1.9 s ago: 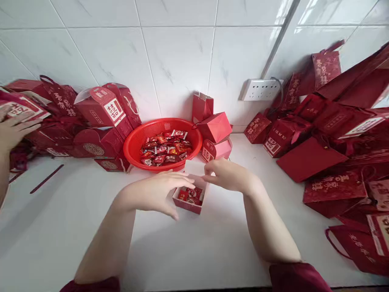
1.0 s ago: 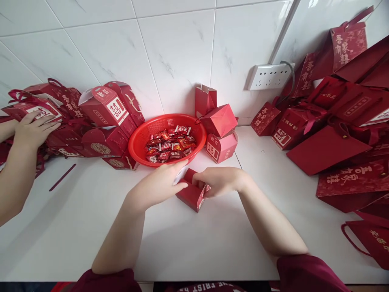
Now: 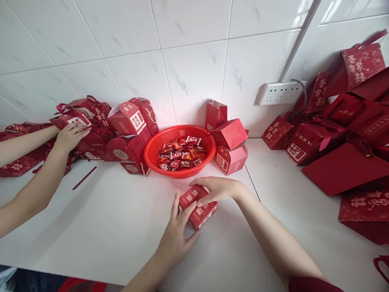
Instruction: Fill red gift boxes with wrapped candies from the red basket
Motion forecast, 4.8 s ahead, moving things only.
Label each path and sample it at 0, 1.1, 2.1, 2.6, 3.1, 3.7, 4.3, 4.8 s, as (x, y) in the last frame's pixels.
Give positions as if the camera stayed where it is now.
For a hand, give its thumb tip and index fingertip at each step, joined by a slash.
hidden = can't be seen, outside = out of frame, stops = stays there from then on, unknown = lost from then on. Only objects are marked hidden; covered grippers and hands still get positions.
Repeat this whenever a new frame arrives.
red gift box with double-happiness label: (198, 207) (96, 130) (117, 130) (117, 131) (113, 132) stops
red gift box with cord handles and round gold emblem: (230, 134) (230, 134) (230, 134) (230, 134) (230, 134) (230, 134) (230, 133) (244, 119)
left hand: (200, 230)/(196, 203) (104, 135)/(77, 120) (124, 135)/(104, 123) (129, 142)/(91, 124) unknown
right hand: (198, 207)/(189, 185) (237, 182)/(230, 172) (233, 185)/(228, 177) (233, 187)/(228, 178) (231, 188)/(225, 178) (225, 189)/(218, 178) (232, 147)/(243, 130) (243, 134)/(269, 115)

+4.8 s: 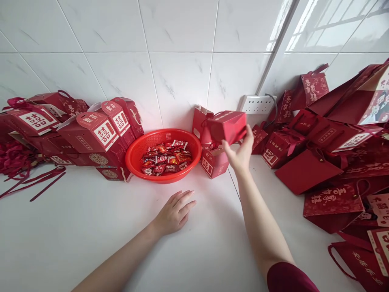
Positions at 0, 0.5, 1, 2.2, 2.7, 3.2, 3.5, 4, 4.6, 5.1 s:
red gift box with cord handles and round gold emblem: (227, 127) (184, 207) (190, 210) (174, 206) (161, 207) (177, 200) (177, 200) (181, 206) (183, 224) (182, 223)
left hand: (185, 210)/(195, 203) (190, 232)/(172, 191) (178, 201)/(179, 194) (168, 213)/(168, 202) (153, 192)/(147, 195) (160, 196)/(148, 199) (169, 200)/(155, 208) (169, 209)/(159, 214) (167, 215)/(157, 219) (166, 209)/(157, 217)
right hand: (226, 141)/(248, 124) (191, 185)/(198, 201) (196, 210)/(186, 195) (191, 198)/(201, 203) (177, 201)/(192, 212) (193, 191)/(200, 199) (193, 192)/(196, 198) (198, 200)/(194, 200) (190, 189)/(187, 188) (192, 203)/(196, 205)

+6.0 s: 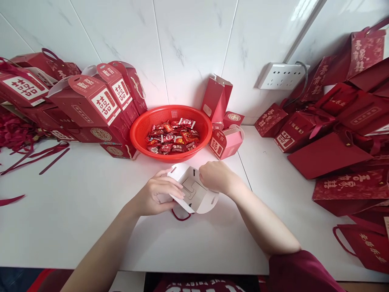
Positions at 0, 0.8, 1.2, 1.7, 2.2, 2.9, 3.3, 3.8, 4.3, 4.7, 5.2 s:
red gift box with cord handles and round gold emblem: (191, 191) (197, 187) (199, 187) (192, 185) (191, 185) (190, 186) (192, 184) (195, 187) stops
large orange-red snack packet: hidden hidden hidden hidden hidden (178, 132) (197, 133) (198, 146) (196, 161) (190, 184) (190, 184)
left hand: (179, 198)/(182, 200) (185, 199)/(192, 198) (194, 208)/(201, 208) (175, 215)/(189, 193) (179, 197)/(186, 193) (178, 196)/(186, 194) (180, 193)/(187, 192) (185, 195)/(190, 194) (187, 195)/(189, 195) (187, 195)/(190, 194) (183, 197)/(188, 195)
right hand: (204, 174)/(207, 179) (212, 173)/(215, 179) (216, 170)/(215, 172) (193, 139)/(189, 141) (181, 143)/(181, 139) (180, 126)/(179, 112) (203, 125)/(192, 116) (207, 156)/(196, 113) (197, 169)/(183, 139) (202, 161)/(193, 147) (185, 135)/(182, 135)

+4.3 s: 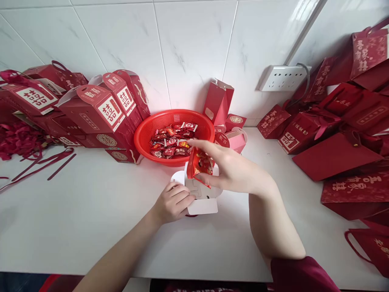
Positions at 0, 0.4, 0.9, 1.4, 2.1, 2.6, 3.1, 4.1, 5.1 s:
large orange-red snack packet: (200, 165) (195, 188) (195, 188) (195, 188) (195, 188) (195, 188) (195, 188) (195, 188) hidden
dark red and white wrapped candies: hidden hidden hidden hidden (179, 142) (203, 156) (196, 186) stops
right hand: (201, 173)/(187, 143) (206, 165)/(196, 151) (188, 139)/(185, 138) (179, 148)/(180, 145) (186, 150)/(180, 143) (208, 167)/(199, 152) (213, 148)/(208, 147) (174, 146)/(172, 144) (168, 147)/(168, 146)

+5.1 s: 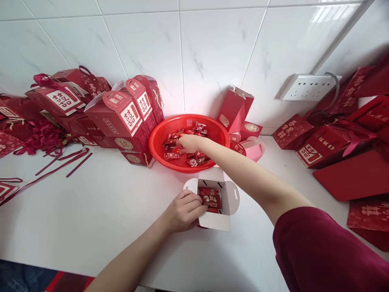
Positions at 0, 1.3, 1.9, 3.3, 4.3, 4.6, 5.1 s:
red gift box with cord handles and round gold emblem: (213, 201) (221, 197) (220, 197) (215, 200) (229, 205) (228, 203) (223, 209)
small red candy with gold lettering: (180, 146) (240, 162) (239, 162) (254, 192) (215, 197) stops
left hand: (200, 210)/(208, 210) (204, 206)/(211, 205) (205, 206)/(211, 205) (206, 206)/(213, 205) (207, 210)/(203, 182) (209, 210)/(202, 184) (208, 209)/(195, 176)
right hand: (182, 152)/(182, 151) (250, 149)/(230, 147) (245, 158)/(231, 146) (266, 200)/(248, 176) (237, 200)/(236, 179) (240, 202)/(235, 184) (236, 205)/(234, 177)

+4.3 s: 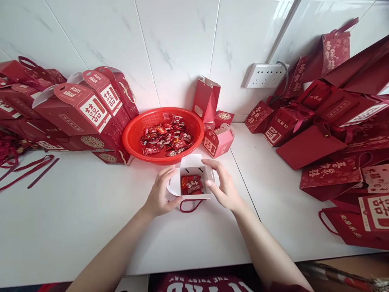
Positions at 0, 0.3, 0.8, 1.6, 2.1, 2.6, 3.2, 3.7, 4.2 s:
red gift box with cord handles and round gold emblem: (192, 184) (192, 183) (188, 190) (187, 194) (176, 199) (102, 176) (102, 172) (99, 171) (99, 171)
pinkish-red gift box with arched flaps: (219, 140) (219, 140) (219, 140) (219, 140) (219, 140) (219, 140) (219, 140) (217, 142) (205, 177)
left hand: (183, 197)/(176, 171) (184, 196)/(174, 173) (183, 195)/(168, 167) (187, 205)/(189, 180) (177, 213)/(177, 193) (109, 180)/(97, 169) (112, 179)/(97, 164) (166, 168)/(171, 160) (189, 165)/(202, 167)
right hand: (205, 181)/(204, 163) (210, 183)/(204, 168) (208, 187)/(203, 162) (194, 189)/(192, 172) (188, 194)/(186, 183) (184, 201)/(179, 195) (183, 205)/(176, 199) (211, 138)/(210, 129) (217, 175)/(221, 184)

